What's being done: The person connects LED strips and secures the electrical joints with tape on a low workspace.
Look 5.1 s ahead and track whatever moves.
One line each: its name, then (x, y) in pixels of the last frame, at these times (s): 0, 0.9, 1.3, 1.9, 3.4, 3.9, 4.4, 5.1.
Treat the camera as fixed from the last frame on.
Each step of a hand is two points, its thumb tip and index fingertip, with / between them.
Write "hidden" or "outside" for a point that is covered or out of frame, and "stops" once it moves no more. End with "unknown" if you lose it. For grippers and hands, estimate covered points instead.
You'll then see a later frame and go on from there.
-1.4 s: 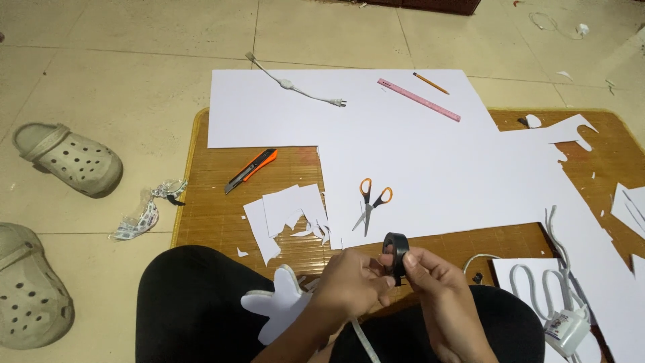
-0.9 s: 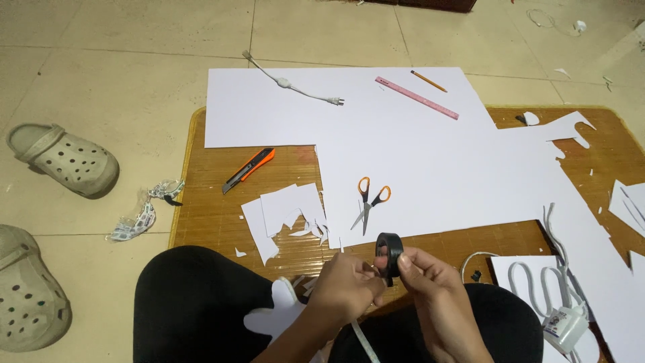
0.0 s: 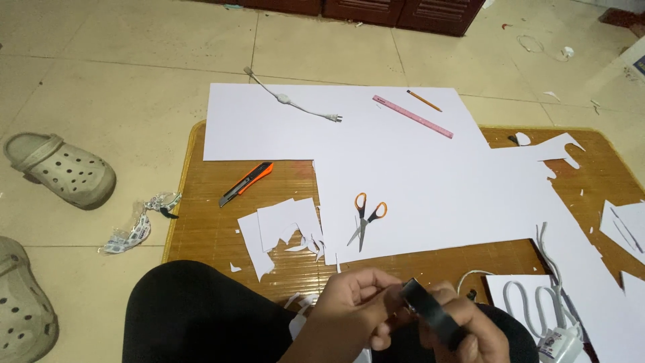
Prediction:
black electrical tape roll: (435, 317) (422, 295) (441, 316) (451, 313) (424, 305) (383, 301) (371, 299) (362, 278)
white LED strip: (367, 353) (354, 353) (398, 279) (397, 275) (379, 290) (360, 343) (363, 354) (362, 350)
white lobed foam cutout: (301, 323) (279, 325) (281, 339) (286, 340) (257, 324) (233, 327) (245, 341) (259, 344)
left hand: (402, 291)/(405, 300) (389, 279)/(393, 286) (390, 277)/(400, 280) (394, 275)/(399, 277) (378, 285)/(383, 292) (378, 322)/(362, 346) (379, 326)/(360, 354) (374, 329)/(359, 339)
right hand: (468, 332)/(435, 338) (454, 304)/(426, 314) (469, 326)/(440, 329) (491, 324)/(448, 325) (446, 322)/(422, 321) (393, 320)/(371, 295) (375, 292)/(364, 299) (366, 292)/(350, 293)

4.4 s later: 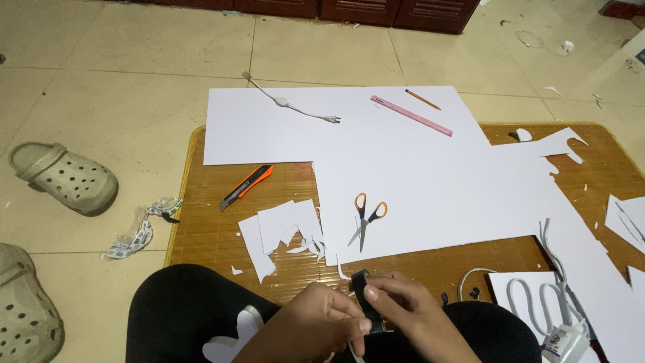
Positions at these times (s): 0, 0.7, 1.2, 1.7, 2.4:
black electrical tape roll: (365, 297) (356, 277) (369, 266) (383, 263) (433, 267)
white lobed foam cutout: (238, 340) (253, 343) (259, 353) (260, 341) (250, 347)
left hand: (370, 323)/(352, 352) (368, 327)/(352, 337) (368, 291)/(364, 305) (369, 289)/(371, 290) (374, 278)/(385, 269)
right hand: (368, 290)/(359, 297) (360, 290)/(345, 292) (372, 287)/(354, 297) (392, 281)/(370, 296) (454, 291)/(421, 256)

